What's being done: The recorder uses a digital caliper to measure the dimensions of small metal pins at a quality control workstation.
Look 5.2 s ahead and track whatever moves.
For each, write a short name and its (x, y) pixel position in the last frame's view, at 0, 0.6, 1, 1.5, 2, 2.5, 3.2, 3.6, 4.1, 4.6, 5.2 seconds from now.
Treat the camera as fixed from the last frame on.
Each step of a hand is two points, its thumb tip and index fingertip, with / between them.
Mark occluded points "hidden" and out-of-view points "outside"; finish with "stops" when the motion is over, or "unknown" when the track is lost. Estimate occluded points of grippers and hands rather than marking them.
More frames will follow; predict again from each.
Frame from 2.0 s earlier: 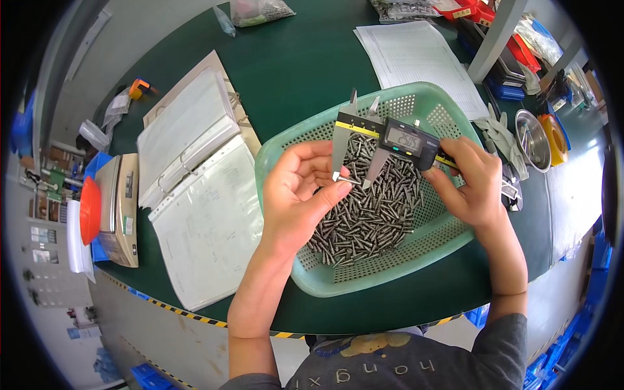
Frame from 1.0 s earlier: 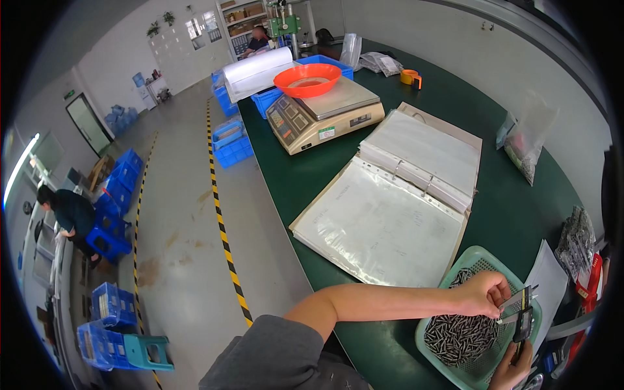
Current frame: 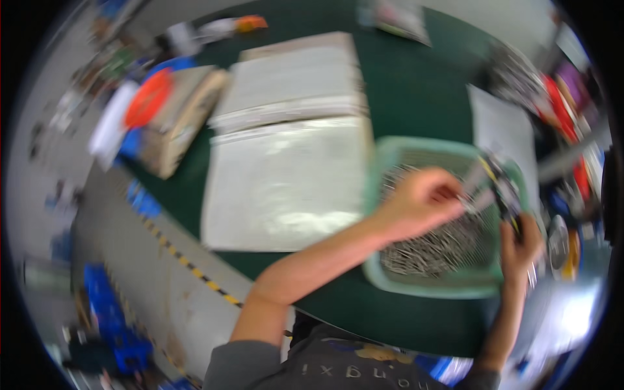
small metal pin: (465, 204) (457, 210) (458, 206) (458, 207) (451, 207) (455, 206) (458, 206) (444, 198) hidden hidden hidden
left hand: (463, 208)/(465, 194) (454, 215)/(456, 201) (453, 210)/(457, 197) (453, 208)/(456, 195) (449, 207)/(447, 198) (451, 206)/(452, 196) (453, 206)/(454, 194) (440, 197)/(441, 186) (434, 209)/(445, 196) (447, 205)/(447, 189) (454, 209)/(455, 192)
right hand: (507, 223)/(518, 216) (498, 232)/(516, 227) (501, 233)/(517, 220) (500, 231)/(517, 222) (498, 232)/(515, 226) (501, 232)/(518, 217) (501, 232)/(518, 223) (503, 227)/(518, 217) (506, 227)/(522, 215) (506, 230)/(523, 217) (505, 234)/(524, 219)

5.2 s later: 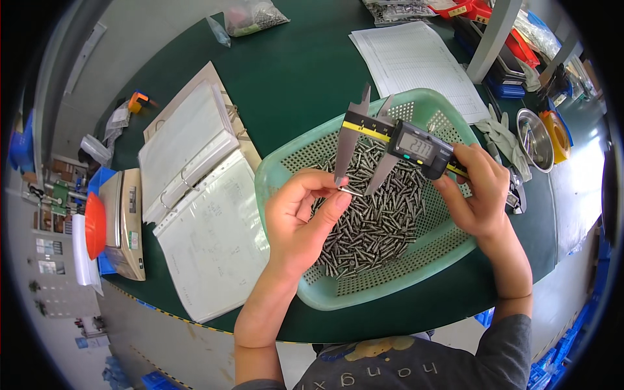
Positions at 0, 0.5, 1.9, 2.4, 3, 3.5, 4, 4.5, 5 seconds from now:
digital caliper: (417, 148) (410, 153) (406, 149) (402, 149) (401, 146) (413, 143) (413, 150) (410, 149) (404, 151)
left hand: (346, 198)/(338, 180) (338, 200)/(334, 184) (338, 201)/(330, 188) (337, 201)/(346, 188) (338, 204)/(342, 195) (344, 195)/(346, 185) (347, 204)/(340, 185) (343, 204)/(339, 184) (341, 206)/(334, 184)

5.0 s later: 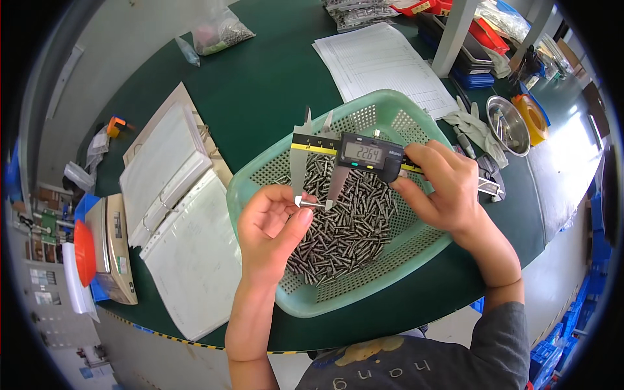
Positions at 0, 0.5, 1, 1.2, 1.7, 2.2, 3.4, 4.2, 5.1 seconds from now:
digital caliper: (367, 154) (372, 159) (371, 160) (368, 162) (366, 162) (399, 127) (416, 119) (411, 119) (378, 157)
small metal pin: hidden hidden hidden hidden hidden hidden (337, 175) (333, 176) (317, 196)
left hand: (308, 214)/(299, 194) (310, 208)/(304, 194) (310, 206)/(304, 194) (310, 208)/(304, 195) (310, 205)/(305, 194) (341, 211)/(325, 197) (333, 182)/(322, 177) (338, 187)/(329, 176) (315, 202)/(307, 187)
right hand: (396, 181)/(409, 154) (405, 180)/(405, 123) (397, 184)/(403, 143) (395, 185)/(406, 158) (400, 184)/(398, 140) (427, 153)/(427, 112) (436, 143)/(436, 106) (435, 147)/(433, 111) (401, 179)/(407, 150)

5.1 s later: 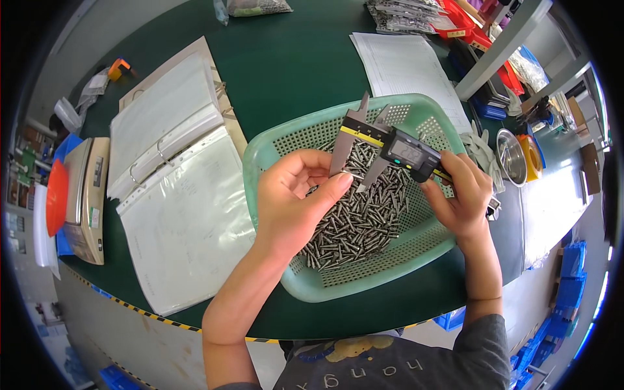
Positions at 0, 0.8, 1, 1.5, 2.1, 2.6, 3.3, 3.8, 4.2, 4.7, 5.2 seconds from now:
digital caliper: (409, 154) (437, 133) (459, 113) (492, 75) (445, 113) (436, 120) (418, 123) (404, 130) (386, 139) (385, 127) (378, 164)
small metal pin: (352, 175) (366, 157) hidden hidden hidden hidden (356, 170) (359, 178) (345, 185) (314, 168) (303, 163)
left hand: (350, 181)/(341, 165) (368, 167)/(360, 159) (366, 158)/(358, 155) (367, 154)/(360, 153) (358, 156)/(357, 148) (361, 157)/(357, 149) (353, 177)/(352, 161) (353, 184)/(348, 163) (346, 195)/(331, 173) (306, 173)/(310, 158) (301, 165)/(299, 155)
right hand: (423, 179)/(438, 154) (446, 159)/(454, 125) (466, 146)/(472, 127) (493, 111)/(494, 96) (456, 144)/(462, 129) (447, 150)/(457, 132) (427, 156)/(437, 139) (417, 164)/(437, 150) (405, 173)/(431, 159) (406, 165)/(428, 136) (401, 191)/(428, 157)

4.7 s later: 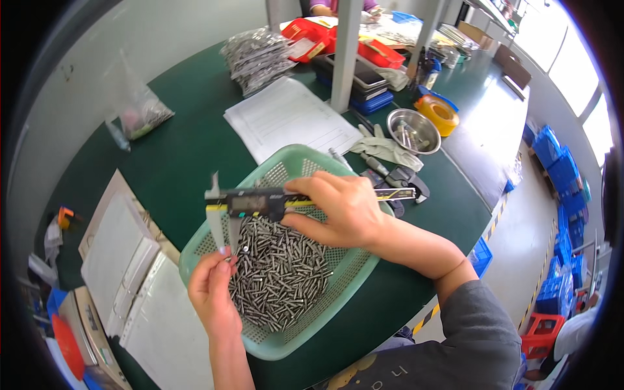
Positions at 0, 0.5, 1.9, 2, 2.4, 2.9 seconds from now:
digital caliper: (255, 203) (268, 234) (275, 252) stops
small metal pin: (228, 259) (215, 261) (215, 262) (215, 263) (219, 269) (222, 269)
left hand: (224, 266)/(222, 253) (214, 265)/(210, 257) (214, 266)/(212, 253) (216, 267)/(212, 253) (227, 276)/(218, 264) (231, 275)/(222, 264)
right hand: (293, 220)/(295, 187) (300, 244)/(304, 204) (311, 247)/(310, 219) (311, 247)/(310, 219) (313, 251)/(312, 221) (312, 252)/(320, 223)

